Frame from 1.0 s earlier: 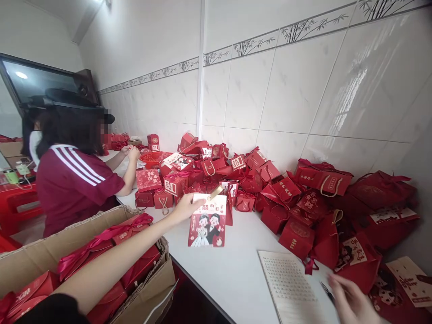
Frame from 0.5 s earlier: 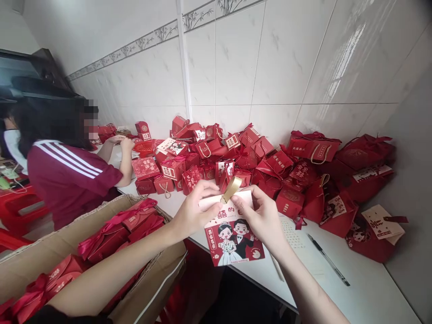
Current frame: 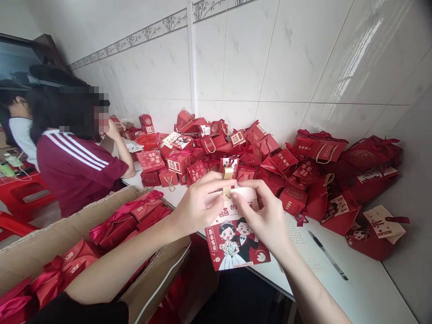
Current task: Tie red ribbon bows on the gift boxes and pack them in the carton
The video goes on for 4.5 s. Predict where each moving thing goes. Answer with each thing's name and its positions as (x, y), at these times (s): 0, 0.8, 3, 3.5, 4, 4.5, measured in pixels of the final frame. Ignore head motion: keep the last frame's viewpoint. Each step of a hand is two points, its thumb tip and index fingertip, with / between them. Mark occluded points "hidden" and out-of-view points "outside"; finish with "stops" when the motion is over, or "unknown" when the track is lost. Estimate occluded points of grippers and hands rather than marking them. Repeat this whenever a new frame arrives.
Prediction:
red gift box with cartoon couple and gold loop: (236, 234) (194, 221) hidden hidden hidden hidden
black and clear pen: (328, 256) (328, 256) (328, 256) (323, 247) (313, 248) (311, 251)
lined notepad with handwriting: (301, 247) (301, 247) (301, 247) (301, 247) (287, 240) (288, 246)
left hand: (223, 194)/(238, 183) (183, 211)/(174, 162) unknown
right hand: (235, 195)/(238, 189) (204, 187)/(209, 187) (307, 248)/(311, 253) (319, 241)/(321, 239) (302, 230)/(298, 238) (285, 231)/(296, 243)

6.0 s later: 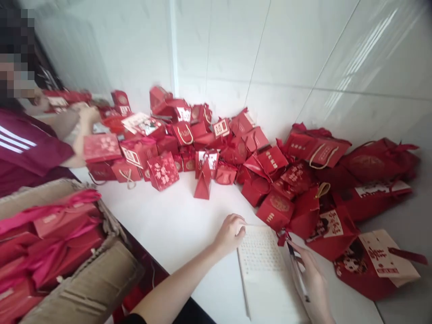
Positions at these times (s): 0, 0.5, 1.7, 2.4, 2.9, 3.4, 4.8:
black and clear pen: (298, 270) (278, 264) hidden hidden hidden hidden hidden
plain red tapered gift box with window: (203, 180) (200, 180) (201, 300) (194, 315) (199, 310) (187, 322) outside
left hand: (243, 231)/(248, 229) (201, 171)/(197, 170) (205, 246)/(228, 251) (199, 271)/(224, 242) (202, 261)/(230, 248) (192, 250)/(193, 251) outside
right hand: (289, 255)/(289, 245) (296, 255)/(292, 251) (239, 253)/(239, 246) (229, 286)/(206, 279) (230, 285)/(222, 299) (212, 264)/(228, 265) unknown

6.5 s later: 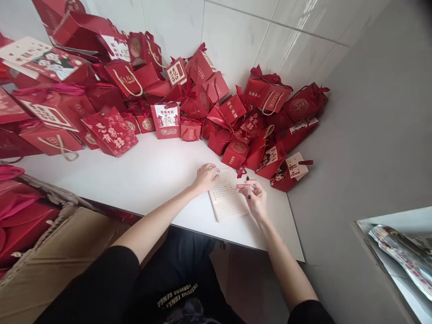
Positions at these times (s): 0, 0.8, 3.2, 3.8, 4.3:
black and clear pen: (247, 189) (242, 198) hidden (254, 205) (254, 205)
red floral gift box with white characters: (111, 132) (111, 132) (112, 139) (188, 196) (189, 199)
left hand: (216, 176)/(219, 173) (218, 178)/(219, 174) (108, 132)/(102, 132) (183, 195)/(181, 189) (193, 181)/(193, 181)
right hand: (244, 187)/(245, 184) (225, 194)/(233, 201) unknown

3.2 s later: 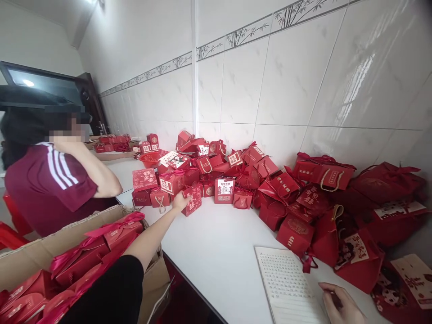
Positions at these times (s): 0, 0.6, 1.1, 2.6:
red floral gift box with white characters: (191, 199) (243, 273) (245, 276) (245, 277)
left hand: (192, 195)/(188, 195) (240, 268)/(237, 261) (251, 254)/(250, 255) (247, 259)/(246, 236)

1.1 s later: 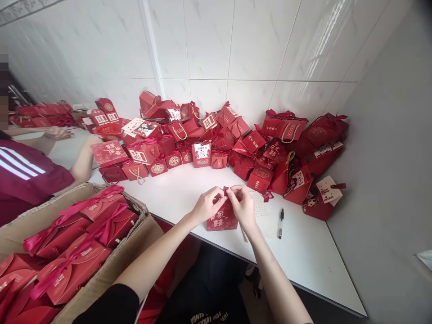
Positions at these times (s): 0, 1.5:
left hand: (225, 197)/(224, 198) (222, 201)/(220, 186)
right hand: (229, 191)/(229, 190) (230, 200)/(231, 200)

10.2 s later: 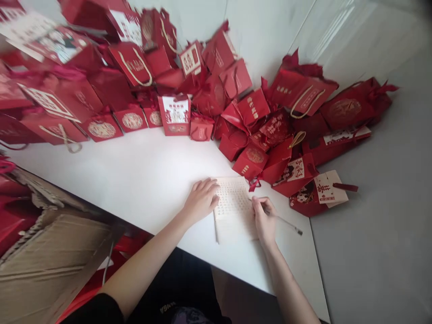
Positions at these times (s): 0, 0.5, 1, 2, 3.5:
black and clear pen: (280, 219) (238, 206) stops
red window gift box with white illustrated panel: (175, 115) (175, 115) (170, 124) (109, 248) (69, 305)
left hand: (217, 197)/(221, 190) (170, 139)/(165, 125) (165, 115)/(162, 114) (102, 206)/(107, 204) outside/(40, 212)

